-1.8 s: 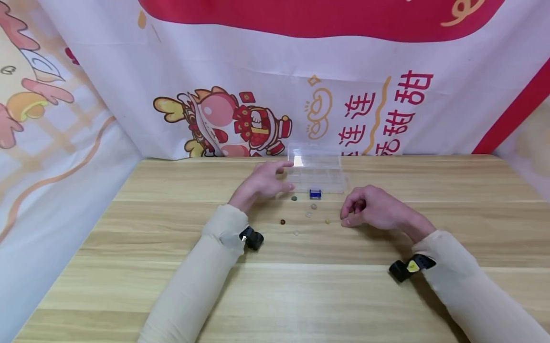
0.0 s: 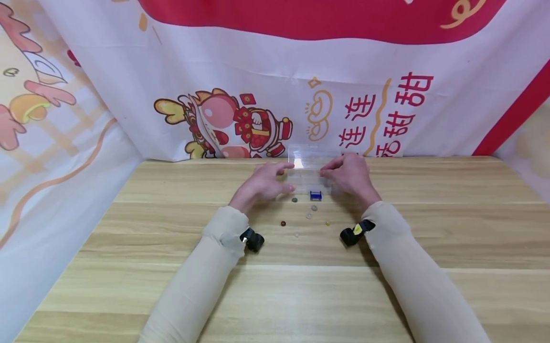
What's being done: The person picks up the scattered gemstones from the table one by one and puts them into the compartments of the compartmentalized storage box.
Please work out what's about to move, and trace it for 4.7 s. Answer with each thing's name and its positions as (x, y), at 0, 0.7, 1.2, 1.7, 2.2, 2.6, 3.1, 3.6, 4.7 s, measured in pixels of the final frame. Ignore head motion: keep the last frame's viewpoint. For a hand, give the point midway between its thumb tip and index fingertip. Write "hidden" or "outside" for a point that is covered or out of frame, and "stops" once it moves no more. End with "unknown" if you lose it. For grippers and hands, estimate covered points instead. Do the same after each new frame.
right hand: (317, 173) (317, 173) (317, 173) (317, 173) (321, 168) (327, 180) (324, 207) (320, 219) (322, 223)

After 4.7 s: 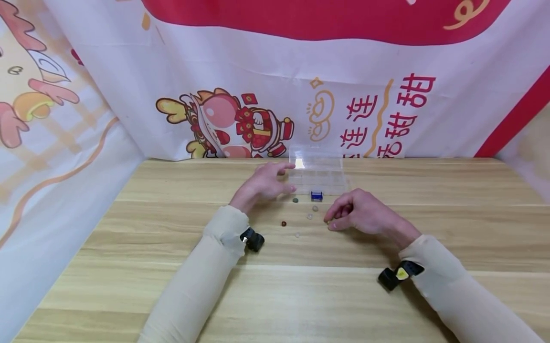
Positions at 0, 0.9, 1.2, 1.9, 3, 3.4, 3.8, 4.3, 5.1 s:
yellow gemstone: (327, 223) (327, 216) (327, 215) (329, 204) (312, 173) (310, 173) hidden hidden hidden
right hand: (322, 223) (324, 216) (324, 216) (327, 206) (308, 171) stops

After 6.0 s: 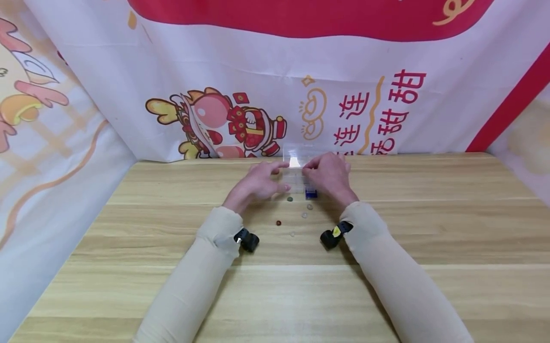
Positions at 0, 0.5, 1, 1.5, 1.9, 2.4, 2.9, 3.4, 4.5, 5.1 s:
gray round gemstone: (309, 207) (309, 207) (309, 207) (309, 207) (309, 207) (309, 207) (309, 207) (311, 210) (313, 205) (312, 190)
right hand: (299, 171) (298, 168) (300, 162) (305, 165) (312, 181) (307, 204) (306, 210) (306, 212) (311, 206) (309, 191)

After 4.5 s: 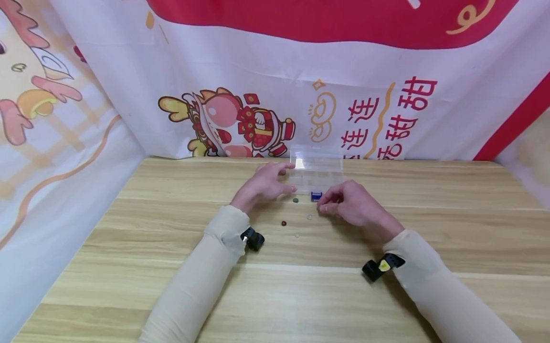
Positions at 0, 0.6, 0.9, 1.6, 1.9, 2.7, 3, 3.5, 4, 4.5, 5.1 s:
gray round gemstone: (319, 207) (318, 193) (314, 183) (299, 170) (299, 169) hidden hidden hidden hidden hidden hidden
right hand: (316, 208) (315, 193) (311, 183) (296, 171) stops

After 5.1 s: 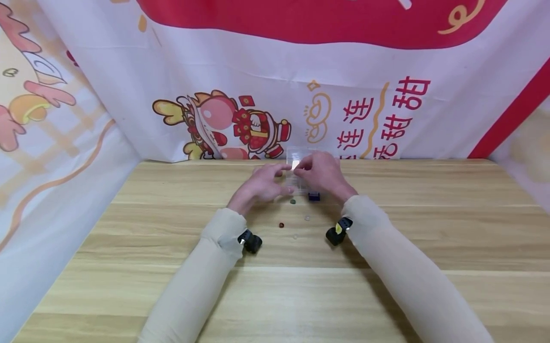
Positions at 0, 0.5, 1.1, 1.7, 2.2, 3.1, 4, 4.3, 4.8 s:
clear whitish gemstone: (308, 218) (308, 218) (308, 218) (308, 218) (308, 218) (332, 186) stops
right hand: (290, 172) (301, 192) (301, 214) (299, 218) (304, 219) (328, 187) stops

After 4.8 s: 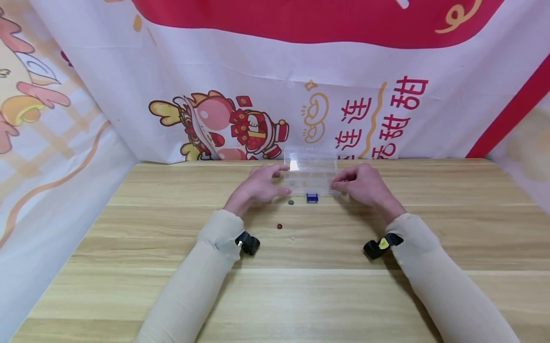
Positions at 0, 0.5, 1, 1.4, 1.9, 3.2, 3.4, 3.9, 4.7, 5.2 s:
small clear gemstone: (293, 237) (293, 237) (293, 237) (293, 237) (293, 237) (293, 239) (294, 239) (295, 226) (315, 187) (322, 181)
right hand: (328, 185) (328, 185) (328, 186) (326, 183) (303, 193) (288, 240) (289, 239) (291, 225) (313, 187) (318, 183)

